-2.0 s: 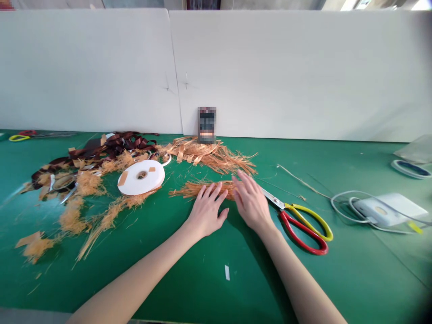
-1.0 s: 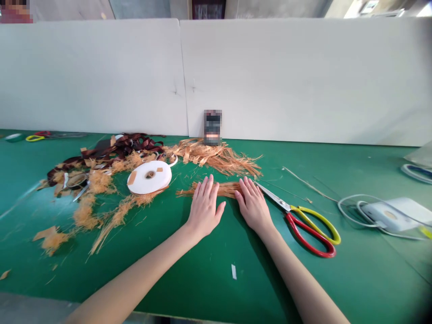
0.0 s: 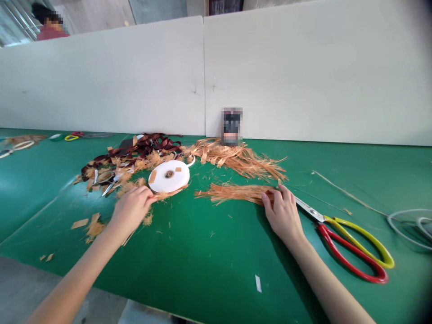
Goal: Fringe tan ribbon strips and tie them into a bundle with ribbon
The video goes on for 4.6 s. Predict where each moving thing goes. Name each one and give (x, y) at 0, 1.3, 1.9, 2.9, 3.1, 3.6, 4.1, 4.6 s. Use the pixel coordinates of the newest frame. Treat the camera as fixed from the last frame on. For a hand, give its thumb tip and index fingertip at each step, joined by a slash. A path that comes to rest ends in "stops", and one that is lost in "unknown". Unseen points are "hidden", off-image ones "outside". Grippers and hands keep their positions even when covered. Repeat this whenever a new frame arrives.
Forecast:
bundle of fringed tan ribbon strips: (240, 193) (240, 193) (240, 193) (246, 185) stops
flat tan ribbon strip: hidden hidden hidden hidden hidden hidden (182, 212) (197, 210)
clump of loose tan threads: (135, 209) (137, 192) stops
left hand: (155, 198)/(152, 202) (179, 188)/(187, 180) (175, 183)/(183, 183) (181, 190)/(186, 189) (191, 209)/(196, 210) (187, 199)/(192, 189) (173, 187)/(175, 175) (169, 185)/(167, 172)
right hand: (264, 195)/(268, 192) (264, 195)/(267, 191) (264, 195)/(268, 191) (229, 198)/(225, 184) (214, 217)/(207, 193) (193, 214)/(190, 213) (192, 223)/(194, 221) (226, 223)/(227, 222)

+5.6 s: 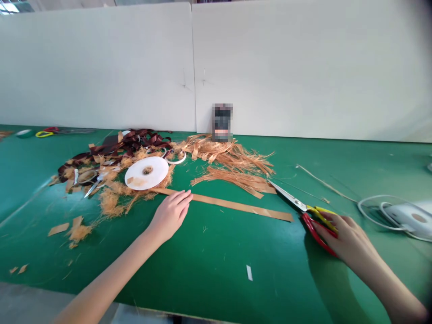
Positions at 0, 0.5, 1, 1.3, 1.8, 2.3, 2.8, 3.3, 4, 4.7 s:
scissors with red and yellow handles: (311, 214) (329, 215) (249, 250) (214, 253) (212, 246) (210, 241) (206, 230) (206, 234) (293, 174) (297, 177)
flat tan ribbon strip: (243, 208) (242, 206) (243, 206) (242, 205) (240, 197) (241, 201) (241, 198) (236, 191) (236, 192) (247, 188)
left hand: (186, 204)/(193, 196) (182, 206)/(188, 205) (181, 205)/(190, 199) (181, 206)/(190, 198) (183, 208)/(194, 201) (185, 209)/(196, 202) (185, 209)/(197, 200) (185, 207)/(194, 201) (200, 190)/(204, 185) (218, 192)/(222, 193)
right hand: (316, 223)/(316, 215) (324, 224)/(333, 230) (259, 227)/(235, 279) (224, 223)/(205, 286) (220, 223)/(202, 278) (216, 218)/(206, 268) (215, 210)/(200, 250) (203, 220)/(200, 253) (283, 180)/(291, 183) (287, 182)/(293, 189)

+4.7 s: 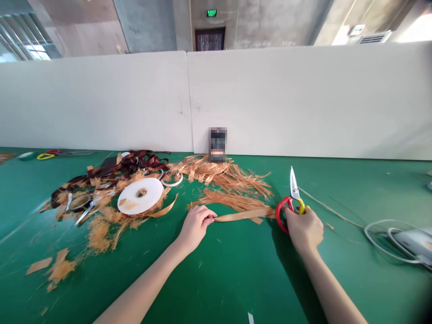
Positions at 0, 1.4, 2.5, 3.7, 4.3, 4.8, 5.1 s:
flat tan ribbon strip: (243, 215) (249, 246) (244, 220) (230, 227) (236, 234) (236, 233) (228, 223)
left hand: (214, 219)/(218, 219) (213, 218)/(215, 214) (237, 189)/(235, 192) (226, 177)/(229, 183) (227, 179)/(231, 182) (239, 196)/(236, 201) (222, 178)/(225, 183)
right hand: (285, 206)/(293, 214) (291, 208)/(309, 215) (237, 187)/(236, 197) (238, 201)/(243, 210) (240, 204)/(242, 213) (238, 207)/(240, 215) (238, 202)/(241, 211)

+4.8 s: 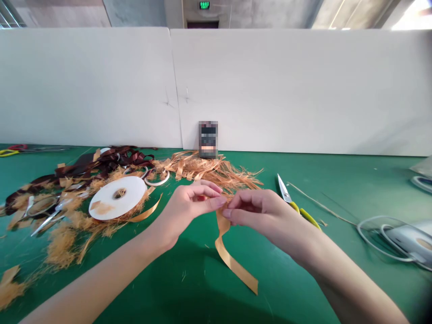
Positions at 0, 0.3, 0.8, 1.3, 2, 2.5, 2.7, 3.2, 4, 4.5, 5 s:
flat tan ribbon strip: (221, 247) (212, 233) (198, 230) (193, 235) (195, 235) (191, 251) (195, 254) (196, 251) stops
left hand: (226, 197)/(224, 203) (207, 175)/(211, 181) (230, 205)/(227, 205) (233, 214)/(231, 211) (219, 212)/(216, 217) (210, 219)/(210, 222) (215, 225)/(215, 230) (211, 221)/(211, 225) stops
right hand: (225, 210)/(228, 221) (226, 205)/(229, 215) (222, 192)/(221, 196) (226, 194)/(226, 205) (223, 197)/(224, 206) (221, 213)/(221, 206) (215, 222)/(218, 213) (215, 221)/(222, 209) (218, 218)/(226, 206) stops

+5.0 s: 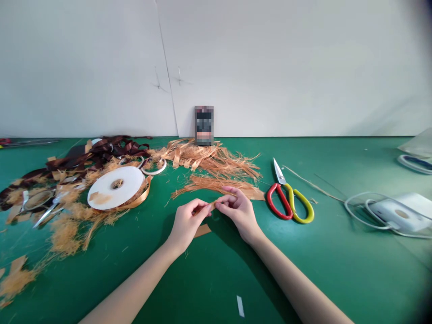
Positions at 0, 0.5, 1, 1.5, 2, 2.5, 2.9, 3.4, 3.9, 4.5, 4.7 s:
flat tan ribbon strip: (198, 231) (199, 231) (202, 230) (202, 229) (197, 231) (185, 230) (199, 227) stops
left hand: (212, 205)/(211, 211) (213, 206)/(211, 211) (212, 210)/(209, 217) (214, 211)/(213, 219) (205, 205)/(205, 212) (184, 194)/(185, 202) (212, 208)/(211, 214) (209, 207)/(213, 207) (211, 208)/(215, 206) (205, 199)/(209, 202) (214, 208)/(216, 210)
right hand: (216, 203)/(224, 190) (217, 202)/(224, 190) (228, 193)/(239, 194) (227, 204)/(238, 198) (229, 200)/(243, 202) (231, 202)/(235, 198) (209, 211)/(210, 208) (212, 208)/(212, 211) (214, 209)/(214, 220) (215, 209)/(218, 224) (214, 212)/(220, 228)

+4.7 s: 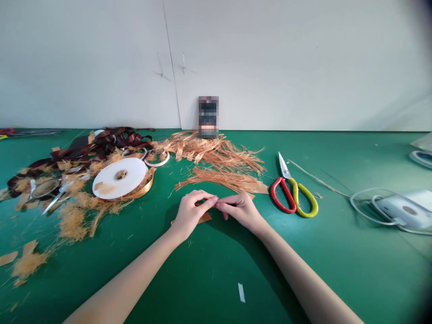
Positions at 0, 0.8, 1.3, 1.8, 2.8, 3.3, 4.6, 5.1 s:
left hand: (218, 200)/(220, 202) (216, 197)/(211, 188) (220, 202)/(214, 196) (220, 206)/(216, 200) (215, 197)/(216, 198) (215, 198)/(213, 202) (218, 201)/(215, 200) (220, 204)/(215, 197)
right hand: (217, 203)/(223, 219) (219, 197)/(217, 201) (221, 194)/(221, 199) (223, 194)/(221, 197) (224, 190)/(220, 193) (217, 201)/(215, 203) (221, 197)/(220, 187) (227, 193)/(236, 188)

